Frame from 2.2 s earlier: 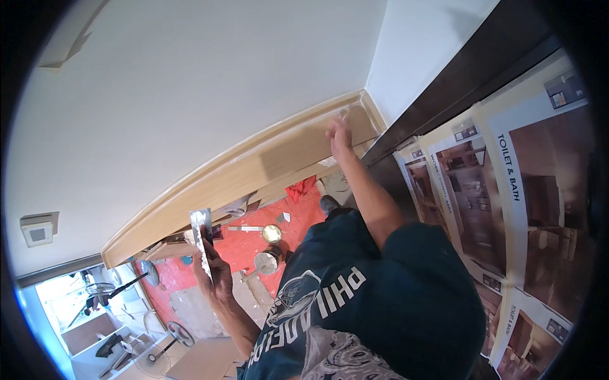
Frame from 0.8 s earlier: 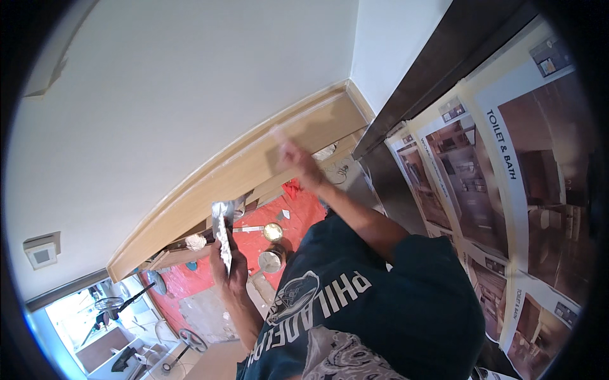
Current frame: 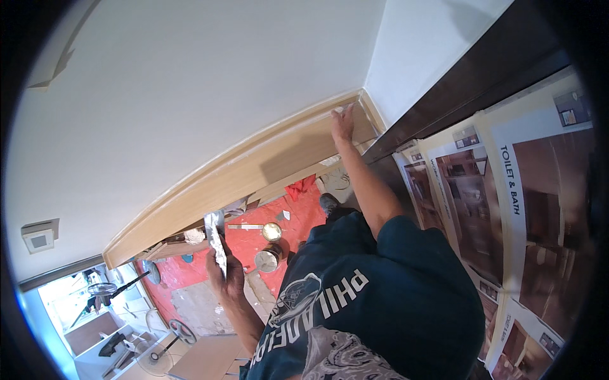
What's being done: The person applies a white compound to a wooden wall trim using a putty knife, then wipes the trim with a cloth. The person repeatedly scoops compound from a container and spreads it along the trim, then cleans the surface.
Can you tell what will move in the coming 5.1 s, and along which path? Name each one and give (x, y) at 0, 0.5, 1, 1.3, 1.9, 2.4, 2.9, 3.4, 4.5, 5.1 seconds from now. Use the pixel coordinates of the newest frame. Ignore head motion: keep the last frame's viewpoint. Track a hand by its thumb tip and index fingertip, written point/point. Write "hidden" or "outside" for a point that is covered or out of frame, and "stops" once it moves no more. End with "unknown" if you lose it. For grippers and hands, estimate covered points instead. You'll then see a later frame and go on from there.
metal putty knives with white compound: (216, 240) (222, 235) (230, 239) (238, 258) (235, 267) (243, 274) (222, 314) (219, 322) (227, 321) (237, 325)
left hand: (212, 248)/(215, 235) (217, 240)/(222, 229) (224, 247)/(228, 238) (233, 265)/(236, 257) (231, 272)/(233, 265) (233, 281)/(240, 273) (220, 319)/(221, 311) (218, 328)/(219, 320) (221, 326)/(223, 317) (228, 328)/(238, 322)
right hand: (330, 113)/(351, 104) (342, 106)/(352, 98) (354, 137)/(359, 117) (366, 109)/(369, 104) (384, 138)/(388, 135) (266, 272)/(243, 248) (248, 311)/(224, 298) (247, 321)/(240, 318) (248, 327)/(229, 323) (230, 308)/(225, 298)

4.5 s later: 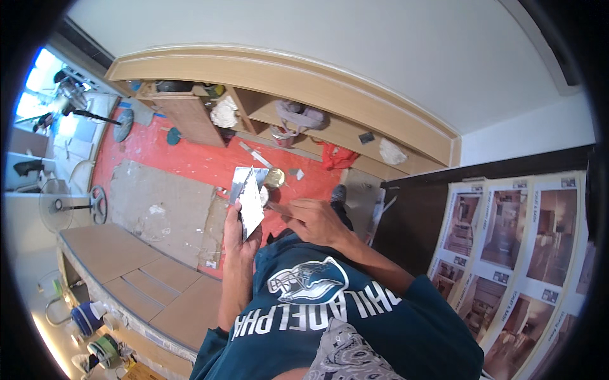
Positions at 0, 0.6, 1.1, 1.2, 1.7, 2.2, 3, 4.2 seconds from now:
metal putty knives with white compound: (248, 199) (259, 215) (248, 212) (240, 217) (235, 243) (212, 321) (208, 352) (163, 359)
left hand: (235, 200)/(246, 192) (250, 207)/(267, 209) (229, 217)/(243, 203) (223, 223)/(235, 209) (228, 263)/(226, 248) (221, 326)/(212, 323) (222, 351)/(213, 340) (184, 365)/(185, 364)
right hand: (289, 218)/(277, 196) (288, 182)/(280, 172) (255, 183)/(245, 184) (248, 187)/(237, 186) (246, 209)/(235, 205) (208, 241)/(206, 243) (171, 316)/(171, 316) (134, 311)/(133, 317)

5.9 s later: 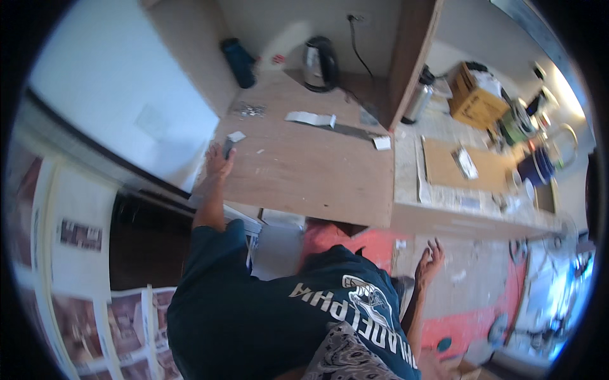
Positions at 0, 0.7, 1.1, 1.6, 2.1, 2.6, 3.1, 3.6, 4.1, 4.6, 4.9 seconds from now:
short gray strip with white end: (229, 146) (385, 252) (317, 113) (340, 146) (405, 299) (426, 317) (400, 333) stops
long gray strip with curled white backing: (339, 127) (339, 127) (339, 127) (357, 145) (417, 310) (401, 325) (396, 313) stops
left hand: (232, 150)/(217, 142) (374, 254)/(382, 224) (322, 124)/(322, 102) (349, 160)/(347, 146) (405, 305)/(412, 280) (373, 261)/(379, 245) (280, 133)/(272, 120) (309, 118)/(298, 106) (265, 128)/(244, 124) (328, 131)/(309, 113) (380, 274)/(406, 250)
right hand: (428, 249)/(430, 241) (381, 298)/(383, 293) (352, 358)/(356, 356) (342, 342)/(345, 339) (376, 306)/(426, 301) (411, 317)/(416, 314) (403, 353)/(404, 354) (373, 360)/(375, 362) (351, 355)/(354, 355) (351, 346)/(357, 347) (340, 345)/(343, 346)

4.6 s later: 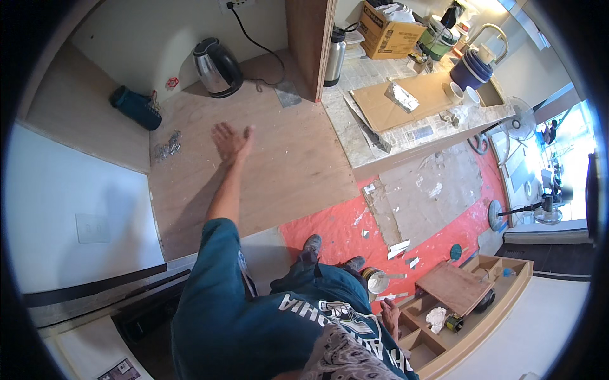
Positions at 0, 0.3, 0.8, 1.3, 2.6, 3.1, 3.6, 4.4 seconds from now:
white wiping cloth: hidden hidden hidden hidden outside outside outside (320, 373)
left hand: (253, 130)/(226, 122) (374, 240)/(386, 208) (361, 221)/(374, 199) (354, 186)/(347, 153) (412, 243)/(408, 240) (412, 271)/(410, 268) (360, 336)/(361, 331) (354, 336)/(353, 330)
right hand: (382, 302)/(387, 300) (373, 307)/(375, 306) (369, 322)/(369, 321) (364, 314)/(366, 312) (333, 329)/(327, 332) (320, 353)/(313, 357) (306, 369)/(304, 371) (311, 363)/(312, 365)

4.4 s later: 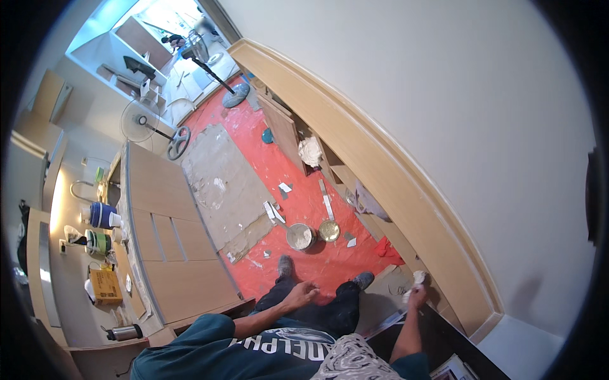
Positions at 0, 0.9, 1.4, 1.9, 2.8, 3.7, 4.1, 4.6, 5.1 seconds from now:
white wiping cloth: (416, 285) (136, 234) (134, 192) (142, 130) (156, 89) (165, 74) (174, 64) (215, 67) (328, 91)
left hand: (318, 291)/(317, 289) (161, 235)/(171, 227) (157, 199)/(170, 199) (161, 140)/(174, 140) (174, 99)/(181, 100) (178, 84)/(185, 85) (182, 76)/(194, 81) (194, 73)/(204, 79) (205, 67)/(213, 72)
right hand: (413, 289)/(416, 286) (171, 249)/(172, 245) (155, 196)/(156, 198) (157, 137)/(158, 137) (169, 91)/(168, 95) (183, 78)/(186, 78) (182, 77)/(195, 72) (234, 80)/(238, 79) (342, 95)/(352, 103)

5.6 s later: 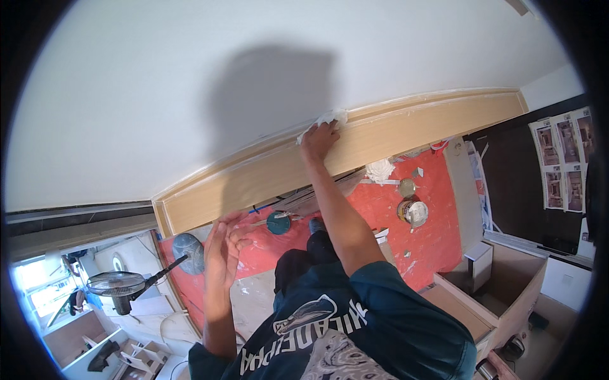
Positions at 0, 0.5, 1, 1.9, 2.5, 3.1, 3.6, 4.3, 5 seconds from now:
white wiping cloth: (324, 124) (371, 116) (324, 128) (373, 121) (214, 213) (234, 241) (230, 243) (226, 171) (209, 176)
left hand: (220, 224)/(234, 212) (202, 279)/(215, 273) (185, 235)/(201, 233) (186, 259)/(197, 256) (166, 235)/(171, 222) (225, 241)/(230, 232) (207, 297)/(209, 286) (258, 315)/(262, 304) (236, 308)/(241, 297)
right hand: (316, 124)/(323, 121) (368, 112)/(371, 118) (317, 131)/(332, 123) (373, 116)/(376, 120) (216, 202)/(212, 190) (242, 252)/(227, 218) (226, 231)/(219, 235) (239, 165)/(216, 165) (222, 170)/(201, 171)

